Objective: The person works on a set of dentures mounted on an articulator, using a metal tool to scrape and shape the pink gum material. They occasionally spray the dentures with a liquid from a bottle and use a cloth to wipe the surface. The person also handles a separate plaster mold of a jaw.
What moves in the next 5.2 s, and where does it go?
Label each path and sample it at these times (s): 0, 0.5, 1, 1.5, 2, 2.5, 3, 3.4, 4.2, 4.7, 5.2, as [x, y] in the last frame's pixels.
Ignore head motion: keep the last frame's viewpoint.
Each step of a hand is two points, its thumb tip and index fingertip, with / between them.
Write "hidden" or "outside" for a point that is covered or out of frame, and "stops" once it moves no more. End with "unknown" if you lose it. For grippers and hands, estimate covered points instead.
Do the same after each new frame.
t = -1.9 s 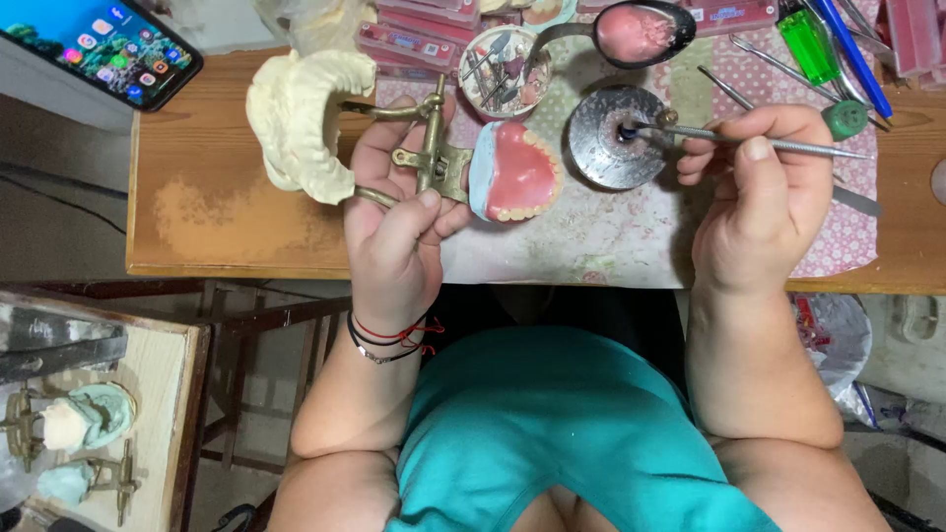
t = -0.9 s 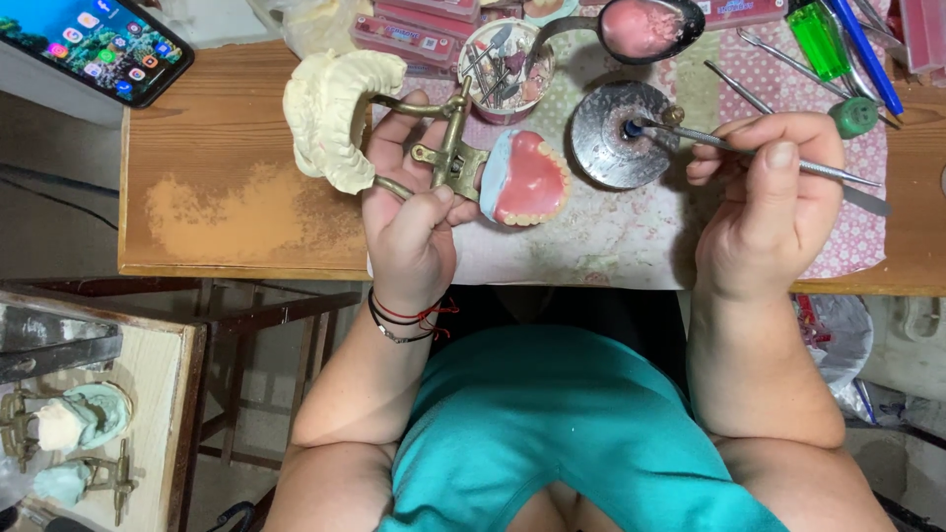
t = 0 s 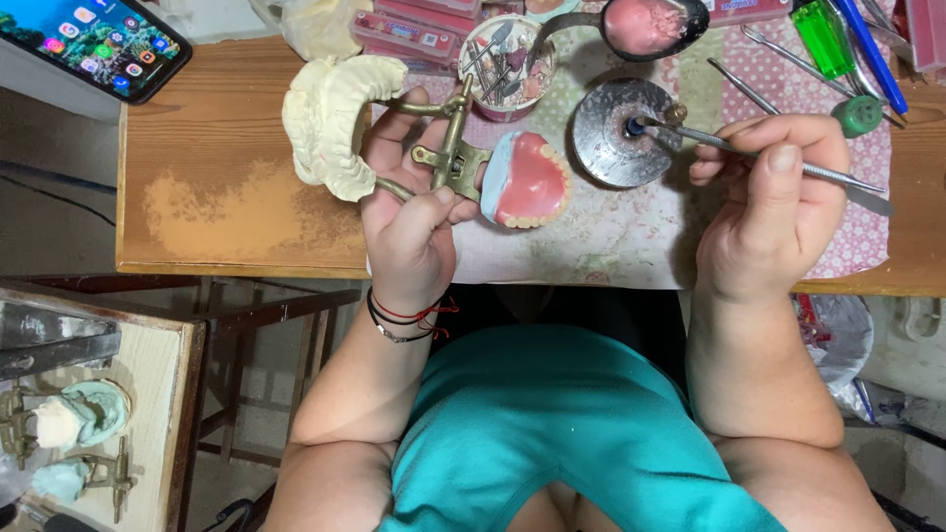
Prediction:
metal wax spatula: [760, 155] [762, 163] [688, 256] [661, 250] [659, 251] [660, 254] [666, 255] [739, 228] [747, 225] stops
left hand: [445, 192]/[414, 103] [445, 198]/[416, 105] [467, 197]/[426, 108] [471, 202]/[443, 120] [478, 199]/[436, 115] [473, 200]/[442, 121] [472, 197]/[428, 109] [472, 204]/[447, 112] [460, 196]/[415, 104] [443, 191]/[412, 105] [440, 199]/[405, 113]
right hand: [784, 145]/[753, 143] [777, 156]/[750, 151] [703, 266]/[675, 243] [662, 254]/[647, 234] [655, 254]/[642, 238] [658, 251]/[643, 240] [666, 256]/[652, 238] [774, 247]/[752, 215] [784, 247]/[751, 216] [778, 244]/[749, 216] [777, 247]/[735, 212]

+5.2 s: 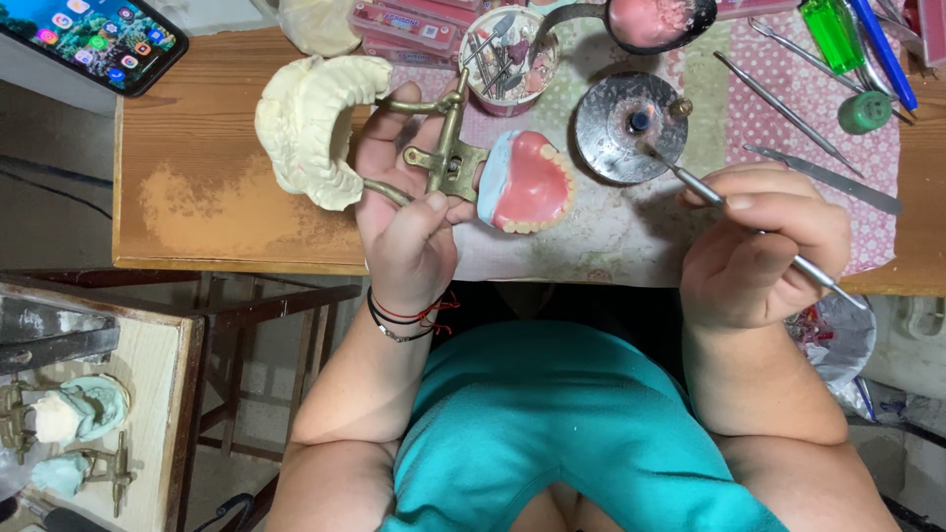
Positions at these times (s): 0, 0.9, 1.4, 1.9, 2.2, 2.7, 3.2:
brass articulator with denture and plaster jaw cast: [442, 155] [434, 170] [434, 172] [420, 153] [429, 146] [421, 151] [416, 156]
metal wax spatula: [754, 225] [780, 124] [773, 158] [740, 153] stops
translucent plastic bottle with nozzle: hidden hidden outside outside outside [619, 243] [620, 245]
left hand: [440, 195]/[405, 107] [434, 208]/[398, 101] [431, 212]/[377, 107] [428, 194]/[368, 94] [438, 191]/[372, 85] [438, 194]/[371, 94] [432, 197]/[367, 97]
right hand: [785, 247]/[742, 210] [756, 154]/[749, 140] [761, 166]/[743, 151] outside outside [592, 276]/[641, 198] [592, 266]/[662, 199]

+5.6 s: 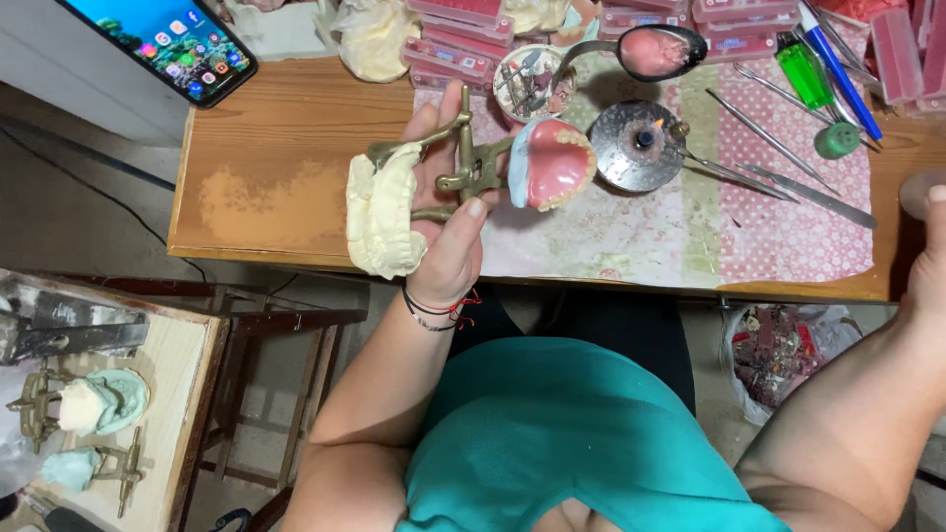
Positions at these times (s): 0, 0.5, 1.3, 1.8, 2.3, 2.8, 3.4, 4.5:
brass articulator with denture and plaster jaw cast: [464, 166] [461, 165] [458, 166] [453, 160] [456, 171] [420, 202] [454, 226] [559, 286]
translucent plastic bottle with nozzle: [925, 195] [628, 233] [847, 198] outside outside stops
left hand: [477, 197]/[429, 113] [476, 194]/[426, 117] [473, 196]/[424, 117] [468, 196]/[413, 119] [503, 221]/[401, 125] [374, 203]/[318, 143] [424, 242]/[382, 174] [508, 280]/[489, 199]
right hand: [937, 191]/[927, 190] [593, 265]/[650, 198] [801, 225]/[894, 181] outside [581, 383]/[553, 342] [542, 401]/[470, 281] [587, 360]/[521, 292] [680, 448]/[658, 320]

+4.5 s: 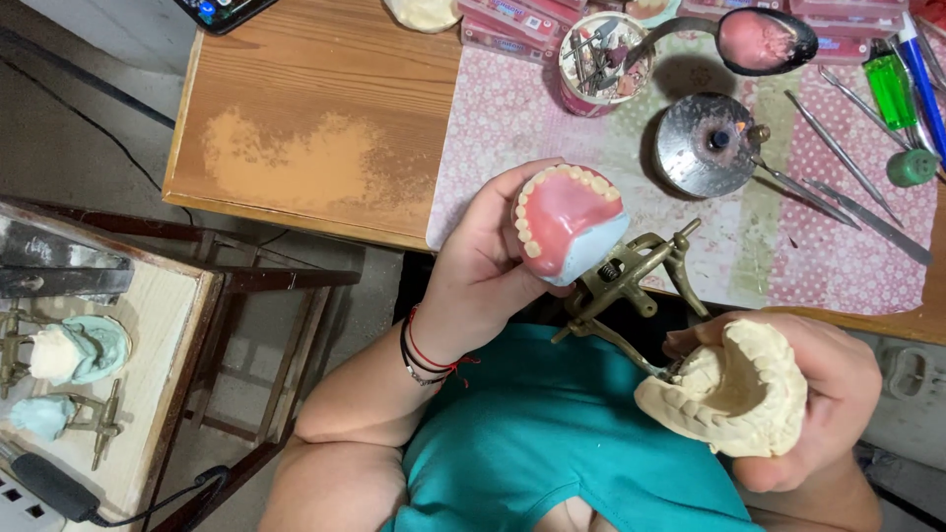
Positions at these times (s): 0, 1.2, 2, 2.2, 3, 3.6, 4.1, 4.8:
brass articulator with denture and plaster jaw cast: [624, 284] [549, 235] [511, 167] [517, 138] [554, 87] [569, 88] [577, 89] [576, 93]
metal wax spatula: [806, 194] [806, 194] [817, 198] [855, 203] [866, 175] [905, 119] [884, 106] [880, 107]
left hand: [572, 271]/[554, 175] [468, 197]/[494, 185] [515, 174]/[486, 106] [461, 123]/[513, 98] [577, 155]/[565, 70] [565, 139]/[559, 59] [575, 144]/[570, 68] [575, 145]/[567, 60]
right hand: [746, 479]/[719, 331] [640, 419]/[599, 326] [848, 208]/[850, 223] [871, 209]/[841, 215] [863, 164]/[825, 142] [914, 108]/[904, 93] [901, 94]/[881, 86] [899, 96]/[878, 88]

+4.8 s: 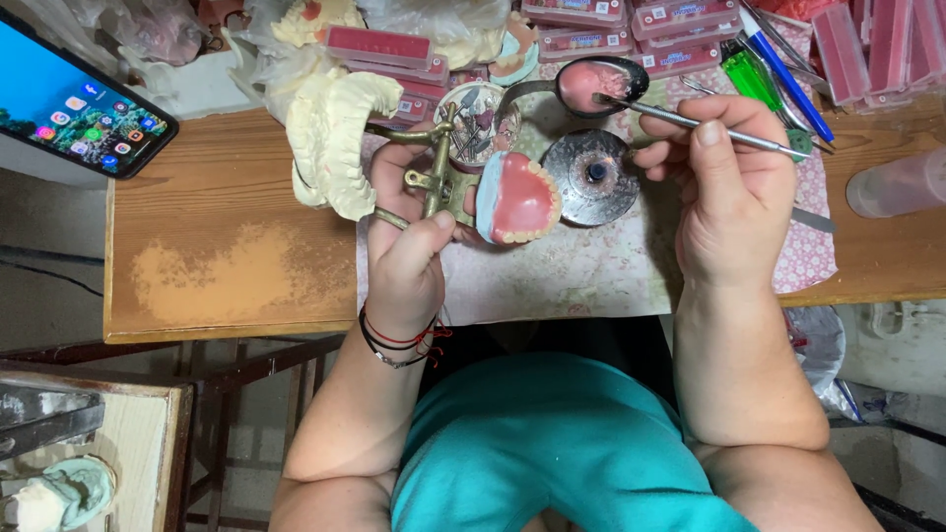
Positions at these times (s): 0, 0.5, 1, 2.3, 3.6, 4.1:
metal wax spatula: [702, 127] [700, 127] [701, 130] [721, 144] [657, 248] [647, 252]
right hand: [706, 120]/[695, 111] [701, 122]/[695, 114] [702, 125]/[697, 115] [724, 131]/[713, 126] [676, 235]/[661, 226] [662, 243]/[649, 229]

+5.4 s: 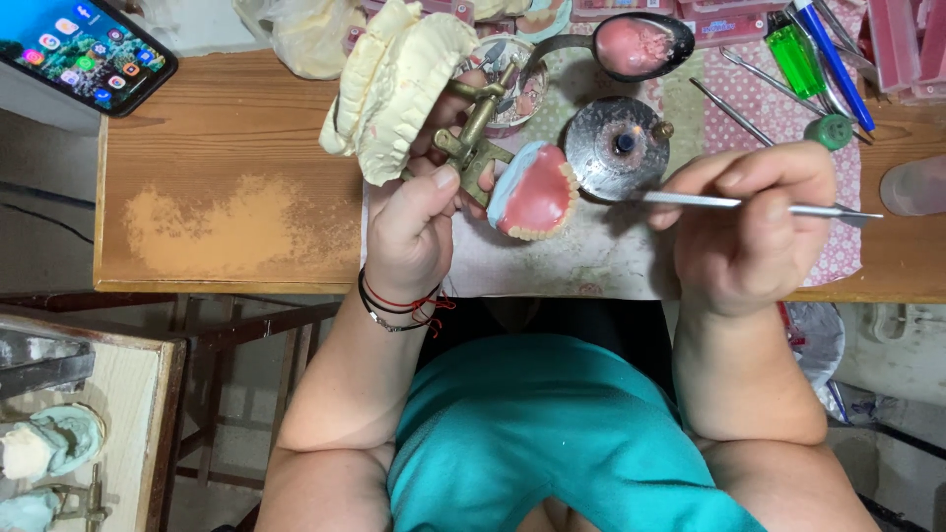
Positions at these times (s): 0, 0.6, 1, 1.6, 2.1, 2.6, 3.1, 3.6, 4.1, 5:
brass articulator with denture and plaster jaw cast: [469, 139] [468, 132] [460, 165] [450, 174] stops
metal wax spatula: [739, 204] [739, 188] [720, 188] stops
thin metal carving tool: [742, 121] [742, 121] [766, 129] [777, 231] [666, 265] [654, 269] [654, 266] [658, 258] [658, 255] [661, 251]
left hand: [453, 176]/[460, 98] [446, 170]/[437, 83] [461, 206]/[453, 123] [455, 213]/[454, 129] [454, 219]/[463, 227] [451, 220]/[459, 228] [450, 216]/[463, 225] [449, 220]/[459, 237] [450, 220]/[461, 236] [451, 217]/[463, 224]
right hand: [768, 198]/[739, 185] [732, 194]/[726, 180] [787, 153]/[787, 133] [722, 228]/[732, 225] [581, 244]/[601, 247] [575, 242]/[588, 248] [573, 242]/[587, 247] [577, 239]/[599, 244] stops

